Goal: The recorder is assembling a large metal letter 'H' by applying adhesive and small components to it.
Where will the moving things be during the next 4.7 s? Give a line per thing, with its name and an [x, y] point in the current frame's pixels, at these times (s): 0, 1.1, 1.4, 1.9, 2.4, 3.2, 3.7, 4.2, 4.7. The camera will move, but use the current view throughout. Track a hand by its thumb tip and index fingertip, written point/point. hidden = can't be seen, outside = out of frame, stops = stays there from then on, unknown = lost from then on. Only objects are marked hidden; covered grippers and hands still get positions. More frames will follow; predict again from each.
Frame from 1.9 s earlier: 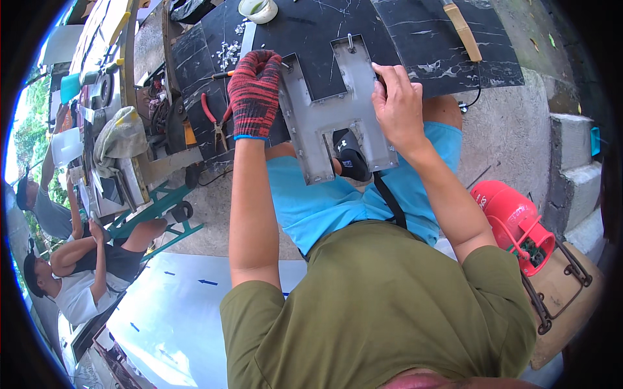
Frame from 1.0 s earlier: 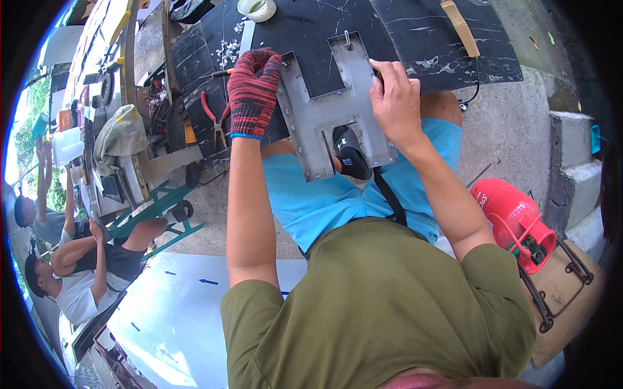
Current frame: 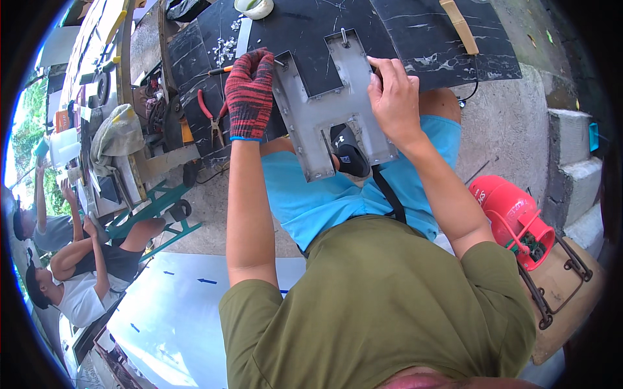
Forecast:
metal letter H: [332, 108] [333, 102] [348, 86] [343, 87] [330, 84] stops
left hand: [269, 58]/[268, 53] [294, 130]/[285, 115] [292, 87]/[293, 68] [291, 64]/[300, 49] [281, 64]/[277, 43] [216, 139]/[211, 131] [231, 169]/[226, 161] [232, 175]/[228, 168] [236, 173]/[229, 163]
right hand: [372, 78]/[370, 60] [373, 70]/[383, 70] [397, 80]/[410, 91] [378, 98]/[392, 113] [373, 122]/[388, 134] [315, 130]/[318, 121] [248, 55]/[248, 48] [245, 56]/[245, 50] [254, 82]/[252, 79]

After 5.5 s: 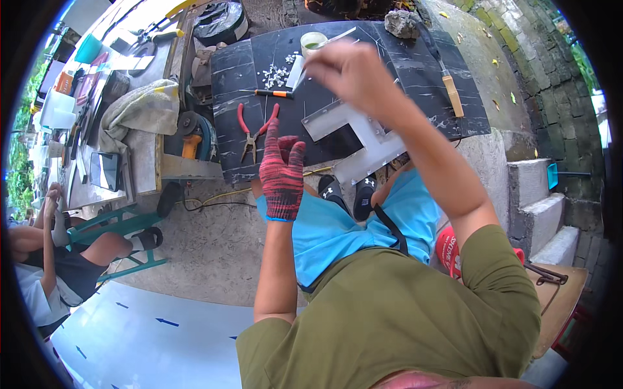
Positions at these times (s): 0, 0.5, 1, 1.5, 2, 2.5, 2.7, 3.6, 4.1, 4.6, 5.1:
threaded metal stud: [299, 82] [313, 40] [311, 41] [314, 38] [314, 38] [323, 39] [321, 80] [319, 120] stops
left hand: [302, 145]/[289, 126] [319, 145]/[309, 123] [318, 146]/[309, 124] unknown
right hand: [309, 86]/[307, 80] [313, 33]/[312, 32] [313, 35]/[310, 36] [316, 31]/[314, 32] [312, 33]/[317, 30] [325, 30]/[327, 24] [327, 68]/[327, 62] [320, 117]/[320, 112] stops

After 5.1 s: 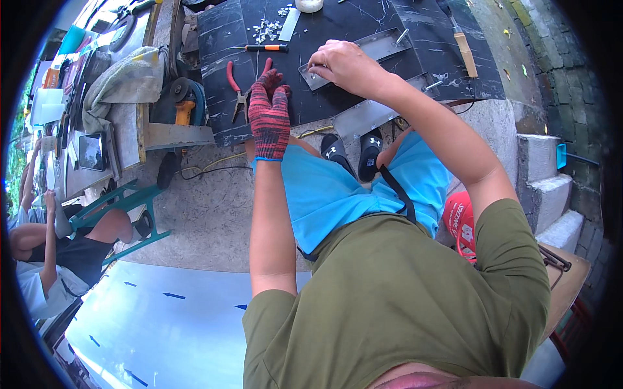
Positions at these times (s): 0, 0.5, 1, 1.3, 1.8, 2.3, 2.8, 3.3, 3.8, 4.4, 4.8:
left hand: [280, 89]/[277, 72] [296, 66]/[293, 65] [305, 63]/[299, 67] [305, 62]/[298, 69] [304, 60]/[299, 65] [307, 60]/[302, 65] [311, 59]/[305, 66] [314, 61]/[303, 65] stops
right hand: [312, 69]/[314, 64] [311, 69]/[312, 63] [312, 70]/[311, 63] [312, 71]/[309, 63] [328, 41]/[324, 33] [311, 26]/[307, 21] [285, 19]/[277, 19] [280, 22]/[273, 22] [283, 21]/[277, 21] stops

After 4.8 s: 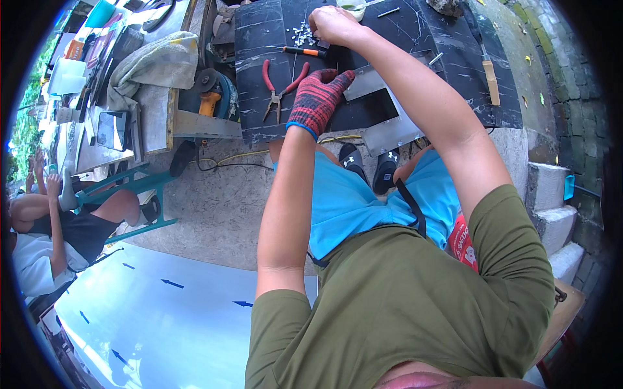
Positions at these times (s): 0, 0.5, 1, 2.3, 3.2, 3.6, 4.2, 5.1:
small solder chip: hidden [312, 38] [344, 40] [355, 81] [356, 80] hidden hidden hidden
left hand: [352, 74]/[337, 72] [352, 74]/[338, 73] [351, 72]/[341, 73] [343, 74]/[333, 72] [345, 70]/[335, 72] [347, 72]/[335, 71] [336, 81]/[339, 69] [345, 70]/[336, 71]
right hand: [320, 28]/[316, 27] [316, 32]/[315, 26] [353, 40]/[350, 35] [363, 82]/[361, 78] [365, 83]/[361, 76] [356, 87]/[351, 79] stops

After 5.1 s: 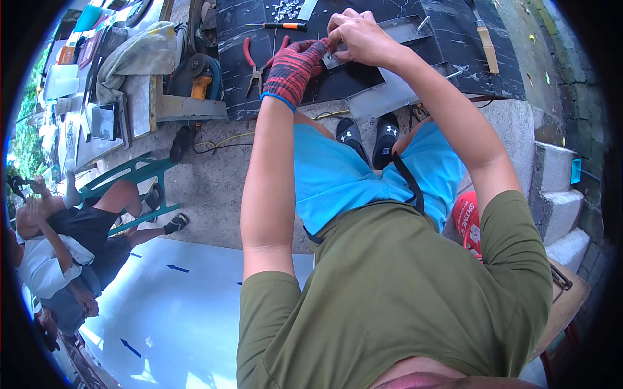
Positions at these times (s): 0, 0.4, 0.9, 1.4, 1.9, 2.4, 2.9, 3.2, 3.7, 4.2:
wooden-handled soldering iron: [479, 21] [479, 21] [479, 21] [479, 21] [479, 21] [481, 16] [506, 20] [523, 52] [463, 83] [439, 82]
left hand: [326, 39]/[320, 42] [327, 38]/[320, 42] [329, 39]/[323, 43] [326, 54]/[316, 36] [335, 37]/[328, 44] [317, 44]/[314, 47] [319, 42]/[315, 45] [322, 40]/[314, 43] [328, 39]/[317, 44] [323, 35]/[321, 45]
right hand: [339, 54]/[335, 48] [339, 54]/[334, 47] [340, 53]/[337, 45] outside [490, 21]/[494, 16] [472, 21]/[478, 22] [497, 34]/[500, 34] [523, 75]/[523, 60] [483, 96]/[478, 69] [461, 93]/[453, 69]

